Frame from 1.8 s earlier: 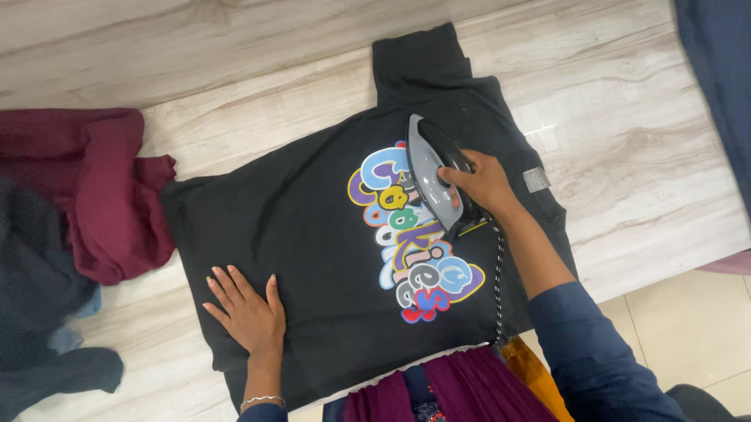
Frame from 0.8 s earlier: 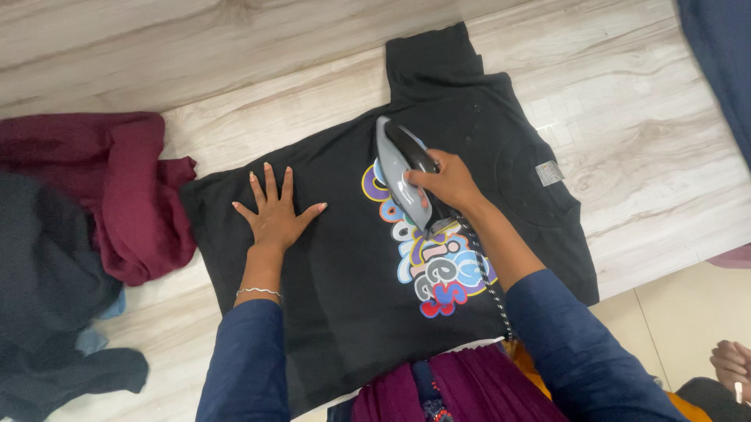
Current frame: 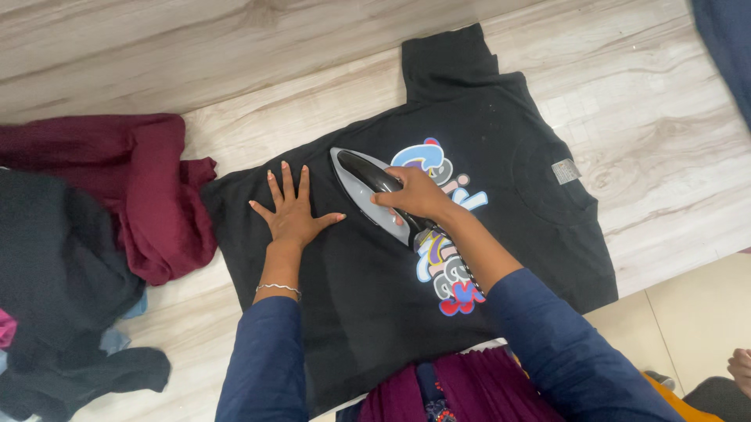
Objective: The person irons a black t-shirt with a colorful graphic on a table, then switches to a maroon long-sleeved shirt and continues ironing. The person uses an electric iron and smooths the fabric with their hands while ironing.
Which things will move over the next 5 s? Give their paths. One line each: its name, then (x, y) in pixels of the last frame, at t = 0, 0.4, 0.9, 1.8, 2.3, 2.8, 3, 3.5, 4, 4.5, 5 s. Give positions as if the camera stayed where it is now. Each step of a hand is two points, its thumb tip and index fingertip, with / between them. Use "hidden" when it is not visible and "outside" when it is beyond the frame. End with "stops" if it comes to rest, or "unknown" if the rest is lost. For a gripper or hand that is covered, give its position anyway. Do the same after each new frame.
grey and black electric iron: (375, 195) (367, 207) (362, 194) (341, 184) (309, 194) (286, 223) (300, 240) (363, 216) (412, 205) (426, 192) (470, 197)
left hand: (347, 219)/(304, 167) (344, 233)/(297, 191) (343, 236)/(290, 192) (314, 238)/(263, 206) (291, 230)/(258, 209) (267, 233)/(252, 208) (266, 232)/(252, 205) (287, 220)/(258, 197) (295, 196)/(266, 174) (381, 209)/(372, 181) (388, 206)/(375, 178)
right hand: (373, 196)/(377, 192) (363, 211)/(369, 204) (361, 198)/(369, 197) (335, 188)/(343, 187) (302, 197)/(315, 197) (275, 235)/(290, 228) (294, 254)/(307, 240) (361, 222)/(369, 215) (405, 212)/(413, 206) (424, 198)/(432, 200) (469, 200)/(472, 196)

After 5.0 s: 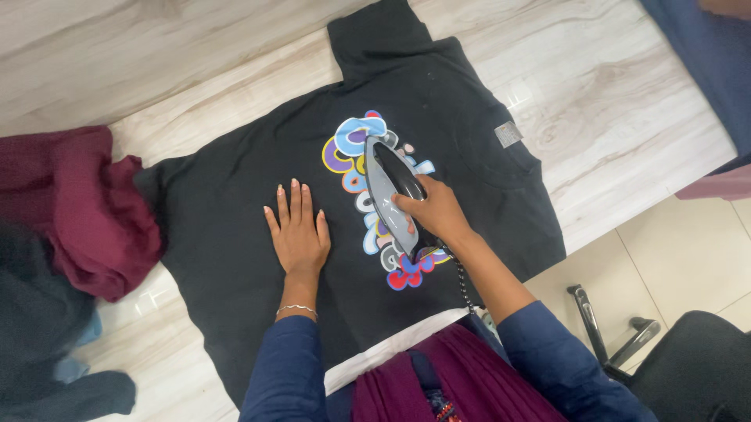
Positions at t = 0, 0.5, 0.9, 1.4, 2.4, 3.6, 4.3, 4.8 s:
grey and black electric iron: (397, 196) (407, 191) (437, 186) (458, 189) (484, 157) (462, 133) (472, 142) (479, 173)
black t-shirt with colorful graphic: (350, 213) (350, 213) (350, 213) (350, 213) (350, 213) (333, 163) (339, 165) (331, 169)
left hand: (320, 214)/(301, 187) (380, 209)/(364, 183) (388, 210)/(366, 183) (384, 209)/(364, 181) (382, 178)/(359, 155) (375, 199)/(337, 179) (486, 237)/(488, 223) (462, 230)/(441, 180)
right hand: (395, 200)/(400, 193) (406, 195)/(413, 188) (438, 194)/(442, 188) (458, 193)/(462, 190) (484, 159)/(487, 160) (462, 132)/(468, 134) (472, 140)/(480, 140) (476, 172)/(482, 173)

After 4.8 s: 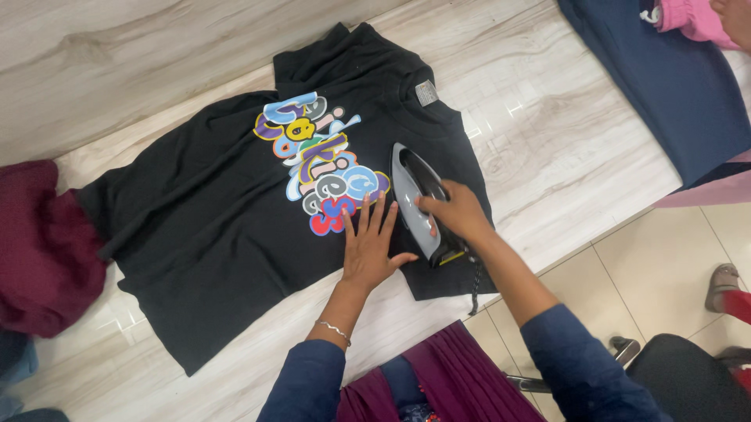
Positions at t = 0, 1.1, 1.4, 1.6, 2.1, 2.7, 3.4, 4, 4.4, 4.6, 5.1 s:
grey and black electric iron: (422, 204) (461, 230) (477, 243) (480, 224) (364, 230) (322, 240) (282, 270) (207, 306) (249, 292) (307, 257) (409, 203)
left hand: (411, 261)/(390, 209) (406, 269)/(421, 236) (405, 268)/(422, 237) (414, 268)/(429, 236) (371, 300)/(336, 257) (300, 292)/(271, 262) (287, 310)/(233, 283) (255, 352)/(165, 349) (260, 360)/(176, 345) (260, 362)/(178, 346) (260, 363)/(182, 346)
right hand: (418, 203)/(426, 204) (462, 231)/(467, 236) (478, 242)/(483, 246) (479, 222)/(484, 228) (359, 235)/(368, 232) (314, 252)/(322, 244) (273, 287)/(284, 278) (190, 330)/(206, 314) (228, 312)/(243, 303) (293, 266)/(304, 261) (403, 200)/(410, 206)

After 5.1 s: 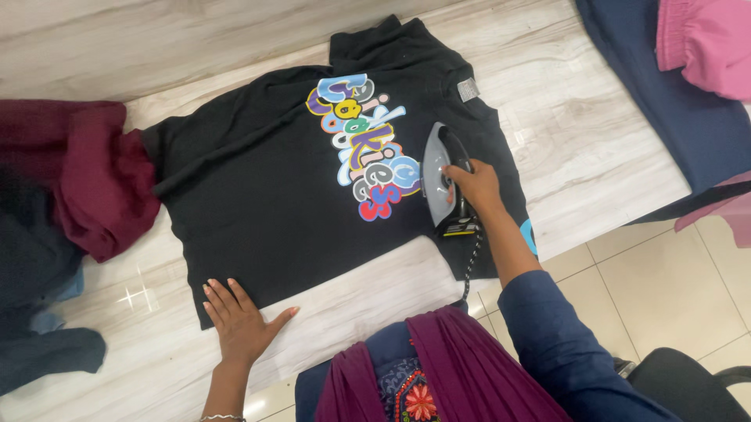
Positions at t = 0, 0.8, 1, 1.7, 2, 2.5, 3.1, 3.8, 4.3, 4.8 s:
grey and black electric iron: (447, 178) (567, 153) (579, 145) (574, 135) (574, 135) (574, 135) (574, 135) (519, 169) (391, 200) (396, 196)
black t-shirt with colorful graphic: (332, 170) (332, 170) (332, 170) (349, 208) (356, 222) (333, 159) (366, 176) stops
left hand: (293, 310)/(226, 283) (305, 298)/(247, 285) (323, 281)/(285, 261) (270, 356)/(277, 343) (257, 364)/(267, 355) (185, 198)/(173, 181) (297, 243)/(262, 225) (339, 228)/(300, 204) (388, 242)/(354, 192) (389, 247)/(355, 193)
right hand: (445, 170)/(450, 177) (575, 146)/(577, 150) (583, 131)/(605, 115) (537, 279)/(549, 283) (564, 243)/(563, 256) (448, 80)/(447, 75) (565, 145)/(601, 123) (526, 182)/(528, 180) (384, 198)/(392, 199) (477, 155)/(468, 157)

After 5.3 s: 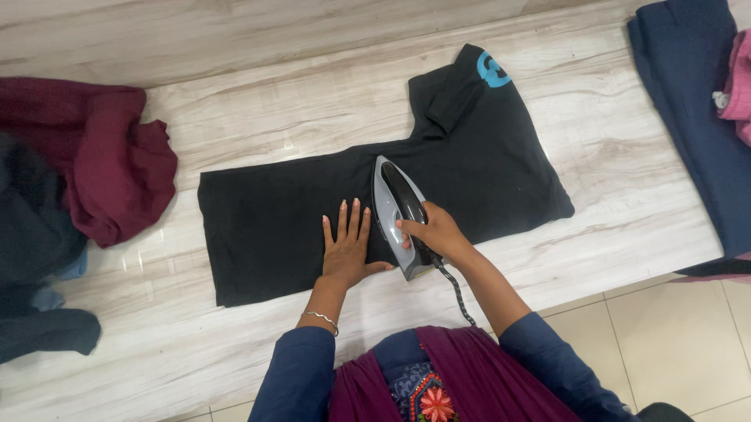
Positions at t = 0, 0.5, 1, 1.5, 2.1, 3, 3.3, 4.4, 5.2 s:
grey and black electric iron: (401, 216) (402, 208) (388, 209) (379, 211) (374, 204) (334, 209) (310, 223) (326, 227) (411, 204)
left hand: (395, 270)/(366, 208) (395, 269)/(365, 206) (392, 268)/(360, 206) (373, 258)/(339, 208) (364, 259)/(344, 211) (294, 276)/(253, 241) (283, 276)/(249, 247) (265, 276)/(248, 244) (352, 255)/(329, 221)
right hand: (399, 224)/(408, 222) (398, 214)/(402, 212) (389, 218)/(394, 215) (379, 220)/(383, 216) (368, 201)/(375, 206) (321, 210)/(329, 214) (298, 225)/(308, 226) (318, 234)/(328, 235) (407, 204)/(412, 206)

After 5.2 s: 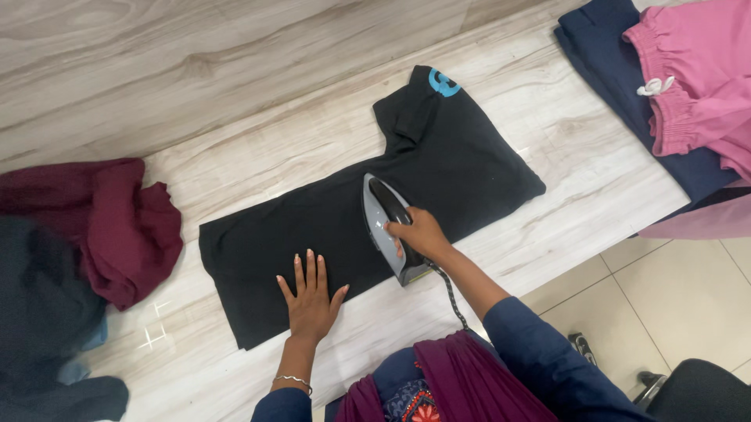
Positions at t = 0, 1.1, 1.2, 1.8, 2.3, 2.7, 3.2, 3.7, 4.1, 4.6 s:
grey and black electric iron: (392, 227) (432, 216) (436, 208) (461, 214) (485, 205) (494, 209) (547, 216) (549, 240) (541, 249) (390, 272)
black t-shirt with colorful graphic: (375, 223) (375, 223) (375, 223) (375, 223) (375, 223) (375, 223) (375, 223) (345, 240) (328, 277) (242, 351)
left hand: (346, 288)/(318, 259) (410, 257)/(392, 225) (407, 259)/(390, 229) (405, 259)/(389, 228) (402, 261)/(385, 230) (404, 261)/(385, 230) (415, 274)/(389, 233) (370, 274)/(361, 244) (349, 298)/(347, 279) (205, 337)/(239, 297)
right hand: (386, 229)/(392, 230) (427, 215)/(433, 218) (432, 211)/(437, 214) (455, 212)/(460, 215) (479, 198)/(483, 205) (490, 205)/(494, 209) (549, 207)/(550, 215) (552, 241)/(554, 245) (540, 250)/(559, 233) (391, 282)/(402, 238)

